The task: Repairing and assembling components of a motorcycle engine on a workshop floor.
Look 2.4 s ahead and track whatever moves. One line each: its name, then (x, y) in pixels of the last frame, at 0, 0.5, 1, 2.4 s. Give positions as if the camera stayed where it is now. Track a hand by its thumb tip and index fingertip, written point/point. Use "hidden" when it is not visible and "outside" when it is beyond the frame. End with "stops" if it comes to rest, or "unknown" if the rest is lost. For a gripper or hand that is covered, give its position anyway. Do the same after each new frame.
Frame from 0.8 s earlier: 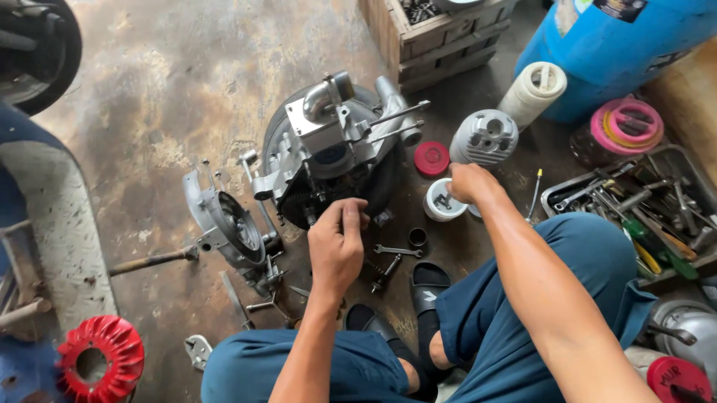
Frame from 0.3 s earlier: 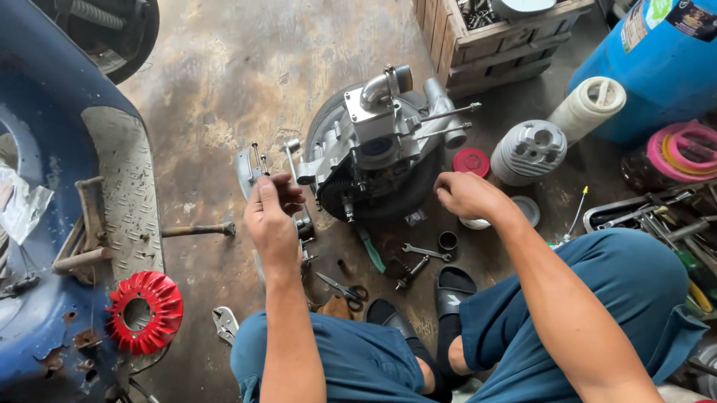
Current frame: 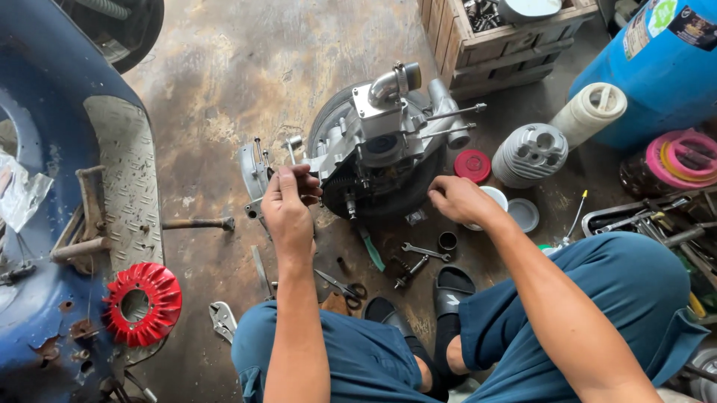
left hand: (281, 168)/(308, 168) (290, 165)/(314, 167) (289, 163)/(313, 166) (311, 161)/(328, 165)
right hand: (434, 195)/(433, 196) (394, 205)/(390, 208) (373, 201)/(383, 203) (371, 202)/(382, 202)

